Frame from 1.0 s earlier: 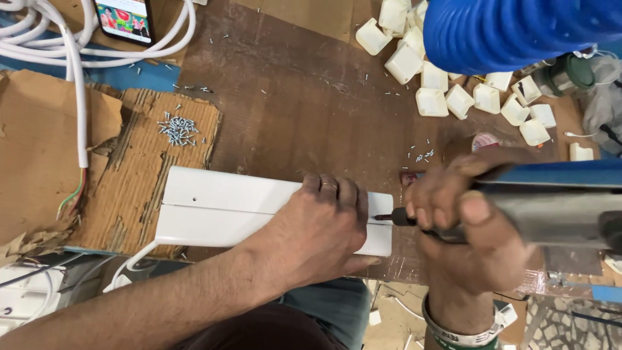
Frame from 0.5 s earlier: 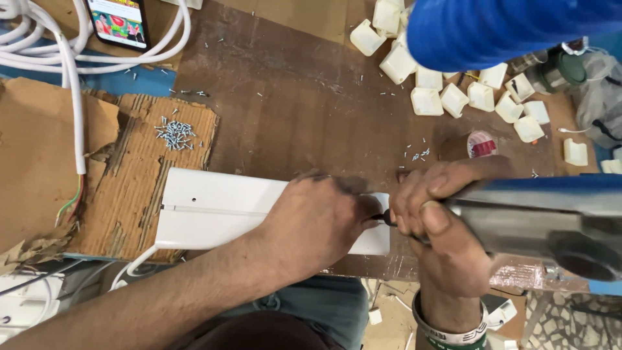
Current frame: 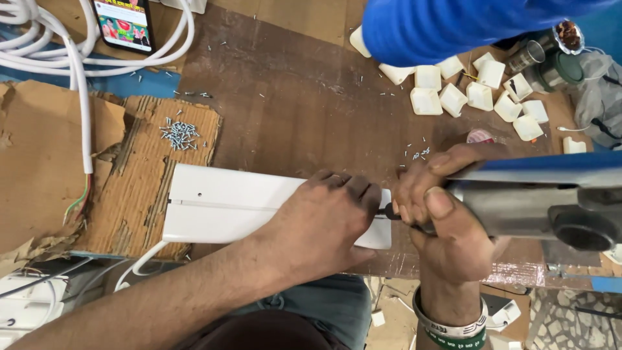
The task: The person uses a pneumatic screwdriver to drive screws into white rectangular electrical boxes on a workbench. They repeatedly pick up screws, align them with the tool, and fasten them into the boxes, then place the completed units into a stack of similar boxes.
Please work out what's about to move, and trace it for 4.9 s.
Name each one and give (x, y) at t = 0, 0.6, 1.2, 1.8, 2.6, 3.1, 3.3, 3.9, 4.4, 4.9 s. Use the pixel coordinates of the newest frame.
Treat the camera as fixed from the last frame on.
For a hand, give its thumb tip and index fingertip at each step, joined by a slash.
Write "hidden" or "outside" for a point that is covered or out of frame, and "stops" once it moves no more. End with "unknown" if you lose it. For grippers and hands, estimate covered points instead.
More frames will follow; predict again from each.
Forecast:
silver pneumatic screwdriver with blue coiled hose: (520, 204) (513, 214) (510, 207) (511, 212) (511, 202) (516, 199) (494, 171) (471, 223) (456, 256) (484, 241)
white rectangular electrical box: (277, 207) (275, 209) (272, 208) (273, 208) (277, 207) (280, 206) (274, 198) (284, 223) stops
left hand: (372, 259)/(361, 204) (372, 257)/(354, 220) (370, 258)/(353, 217) (369, 256)/(355, 213) (366, 252)/(360, 214) (367, 254)/(362, 214) (366, 243)/(354, 210) (134, 145)/(133, 138) (145, 139)/(144, 137) (157, 144)/(147, 133)
right hand: (437, 201)/(440, 175) (431, 208)/(444, 190) (425, 201)/(436, 189) (428, 196)/(450, 185) (425, 185)/(450, 173) (430, 180)/(452, 171) (414, 176)/(445, 151) (457, 116)/(455, 90) (555, 192)/(534, 163) (487, 215)/(461, 198)

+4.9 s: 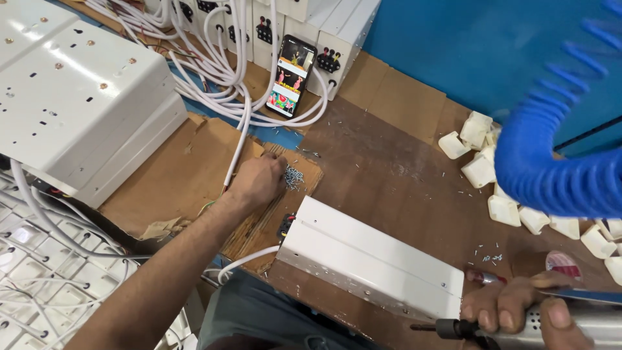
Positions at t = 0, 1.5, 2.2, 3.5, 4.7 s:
silver pneumatic screwdriver with blue coiled hose: (554, 326) (521, 304) (484, 269) (393, 172) (379, 161)
white rectangular electrical box: (369, 261) (369, 261) (369, 261) (355, 251) (362, 252)
small silver screw: hidden (335, 304) (330, 292) (302, 214) (298, 216)
left hand: (281, 179)/(277, 170) (324, 308)/(336, 307) (329, 302)/(325, 262) (314, 224)/(311, 199) (313, 220)/(302, 210)
right hand: (557, 301)/(532, 280) (507, 287)/(474, 265) (485, 257)/(451, 239) (385, 163)/(376, 158) (323, 163)/(342, 147)

